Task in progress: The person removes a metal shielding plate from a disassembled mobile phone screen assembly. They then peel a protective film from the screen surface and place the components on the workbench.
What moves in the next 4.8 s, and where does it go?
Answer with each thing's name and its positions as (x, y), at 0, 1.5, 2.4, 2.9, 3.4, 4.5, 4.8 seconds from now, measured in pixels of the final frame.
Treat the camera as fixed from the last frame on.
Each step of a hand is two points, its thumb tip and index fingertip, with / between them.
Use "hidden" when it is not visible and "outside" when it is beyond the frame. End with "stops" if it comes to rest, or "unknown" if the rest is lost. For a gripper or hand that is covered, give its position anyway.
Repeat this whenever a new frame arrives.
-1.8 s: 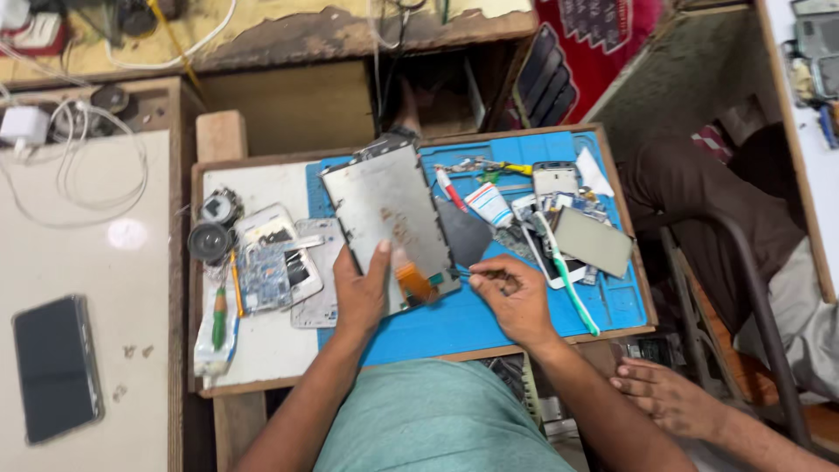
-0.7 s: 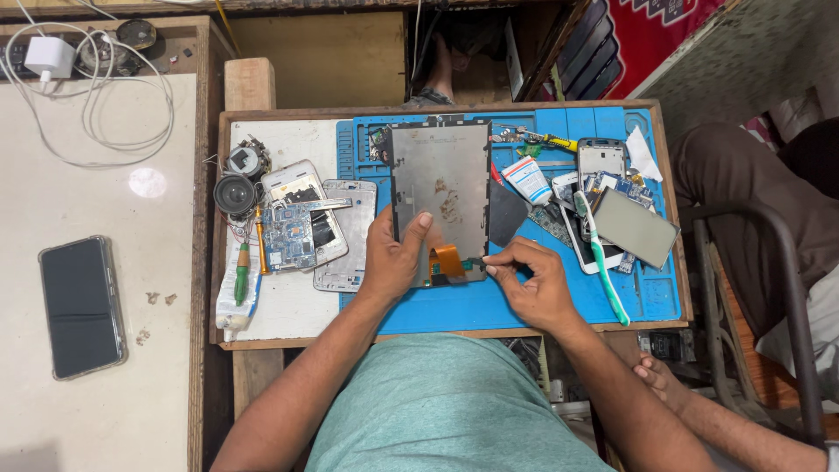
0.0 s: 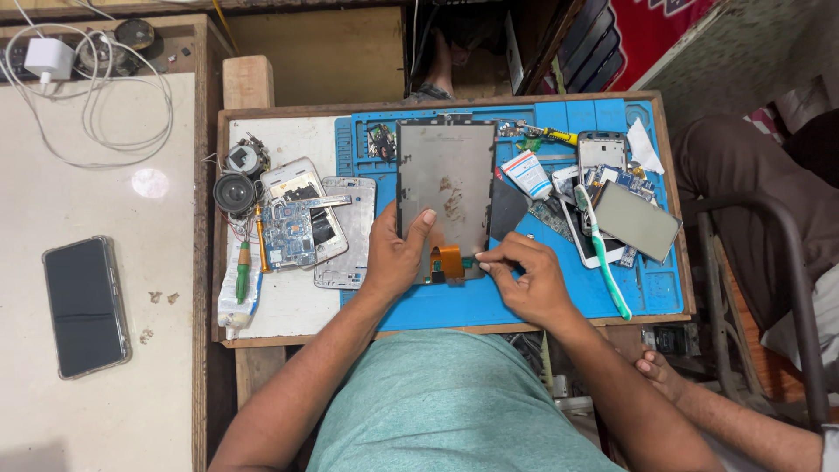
tablet screen assembly with orange flex cable: (444, 199) (432, 193) (433, 196) (439, 195) (433, 192) (418, 197) (400, 189)
left hand: (432, 214)/(430, 203) (417, 209)/(422, 201) (420, 212)/(418, 200) (426, 208)/(425, 197) (422, 202)/(419, 195) (414, 211)/(407, 201) (389, 210)/(385, 188)

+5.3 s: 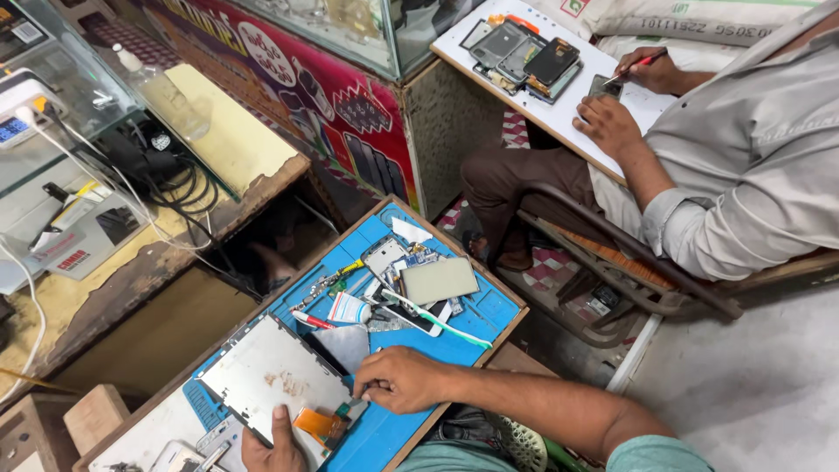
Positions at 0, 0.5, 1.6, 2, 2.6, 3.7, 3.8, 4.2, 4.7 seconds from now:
tablet screen assembly with orange flex cable: (282, 389) (275, 391) (267, 392) (291, 376) (283, 373) (285, 363) (286, 362) (291, 362) (285, 367)
small thin metal blade: (354, 400) (356, 405) (347, 406) (354, 396) (364, 383) stops
left hand: (277, 413)/(267, 396) (272, 410)/(255, 396) (276, 403)/(266, 392) (285, 391)/(284, 382) (280, 390)/(280, 380) (285, 382)/(288, 375) (288, 382)/(291, 375) (291, 381)/(295, 375) (284, 384)/(286, 374)
right hand: (372, 399)/(360, 400) (374, 401)/(367, 402) (363, 405)/(358, 404) (365, 389)/(359, 381) (372, 381)/(367, 373) (371, 378)/(363, 379) (370, 376)/(362, 379) (366, 380)/(357, 382) (372, 380)/(363, 381)

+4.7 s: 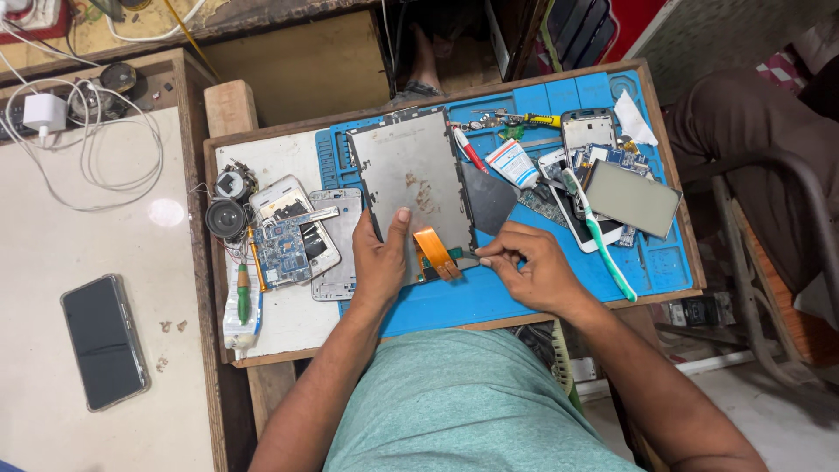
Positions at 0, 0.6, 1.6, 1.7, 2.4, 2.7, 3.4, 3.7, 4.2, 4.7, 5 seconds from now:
right hand: (486, 260)/(478, 256) (484, 259)/(476, 256) (479, 260)/(473, 259) (480, 260)/(474, 259) (475, 260)/(470, 256) stops

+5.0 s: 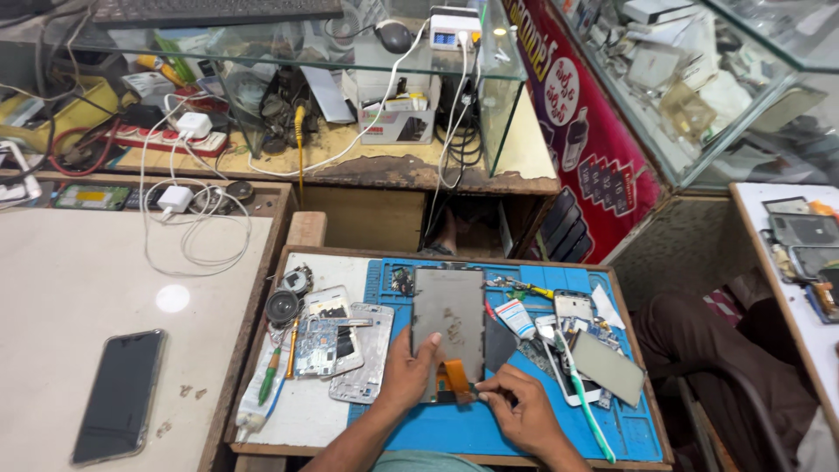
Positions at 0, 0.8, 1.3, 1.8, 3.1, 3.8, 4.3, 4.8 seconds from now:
left hand: (436, 336)/(436, 326) (434, 331)/(436, 324) (434, 333)/(433, 326) (434, 333)/(435, 326) (440, 345)/(436, 333) (441, 339)/(439, 328) (458, 357)/(437, 325) (465, 376)/(434, 318)
right hand: (481, 395)/(478, 389) (479, 393)/(477, 390) (480, 394)/(478, 392) (476, 396)/(474, 393) (477, 405)/(477, 390) (478, 401)/(474, 392) (485, 403)/(472, 389) (501, 384)/(503, 370)

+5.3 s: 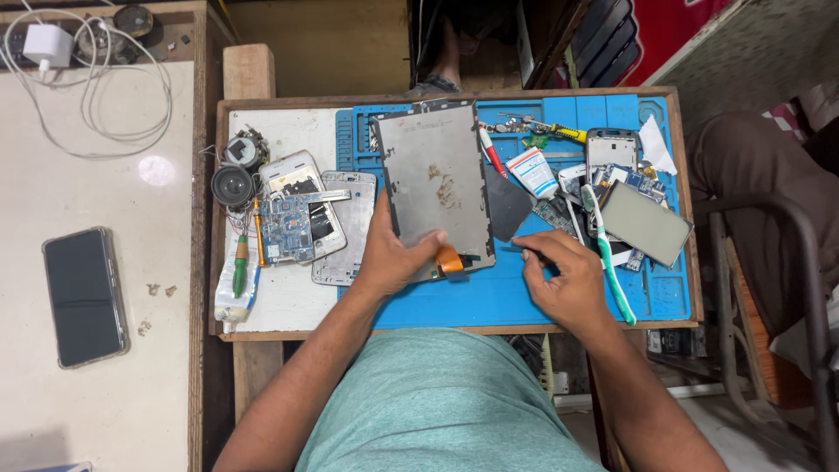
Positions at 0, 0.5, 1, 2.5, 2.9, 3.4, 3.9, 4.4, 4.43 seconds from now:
tablet screen assembly with orange flex cable: (435, 187) (439, 191) (446, 185) (464, 186) (469, 205) (442, 206) (437, 192) (430, 192) (429, 193)
left hand: (442, 237)/(412, 179) (435, 228)/(420, 190) (430, 221)/(420, 195) (441, 236)/(430, 205) (443, 251)/(434, 215) (437, 251)/(426, 221) (442, 255)/(428, 226) (437, 247)/(421, 206) (437, 246)/(421, 205)
right hand: (527, 253)/(518, 239) (472, 267)/(464, 232) (468, 252)/(454, 248) (464, 271)/(469, 253) (466, 266)/(467, 262) (461, 270)/(451, 260) (463, 269)/(453, 254) (460, 273)/(456, 263) (460, 274)/(457, 263)

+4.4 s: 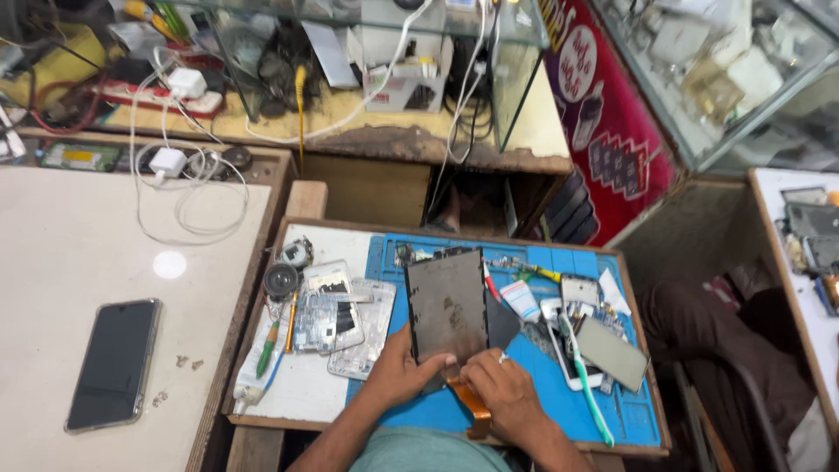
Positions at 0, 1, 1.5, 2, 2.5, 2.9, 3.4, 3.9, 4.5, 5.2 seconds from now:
small thin metal blade: hidden hidden hidden hidden hidden (507, 364) (504, 359) (511, 371) (491, 367) (479, 367)
left hand: (450, 356)/(439, 317) (457, 360)/(446, 328) (457, 357)/(447, 330) (455, 356)/(447, 328) (453, 351)/(435, 312) (451, 351)/(436, 312) (450, 348)/(441, 322) (447, 347)/(439, 324) (450, 356)/(445, 336) (451, 356)/(446, 337)
right hand: (469, 385)/(467, 374) (472, 382)/(465, 372) (458, 413)/(462, 367) (462, 431)/(463, 378) (474, 379)/(470, 358) (521, 360)/(518, 347) (512, 366)/(512, 359) (518, 380)/(513, 368) (499, 376)/(503, 366) (488, 372)/(487, 361)

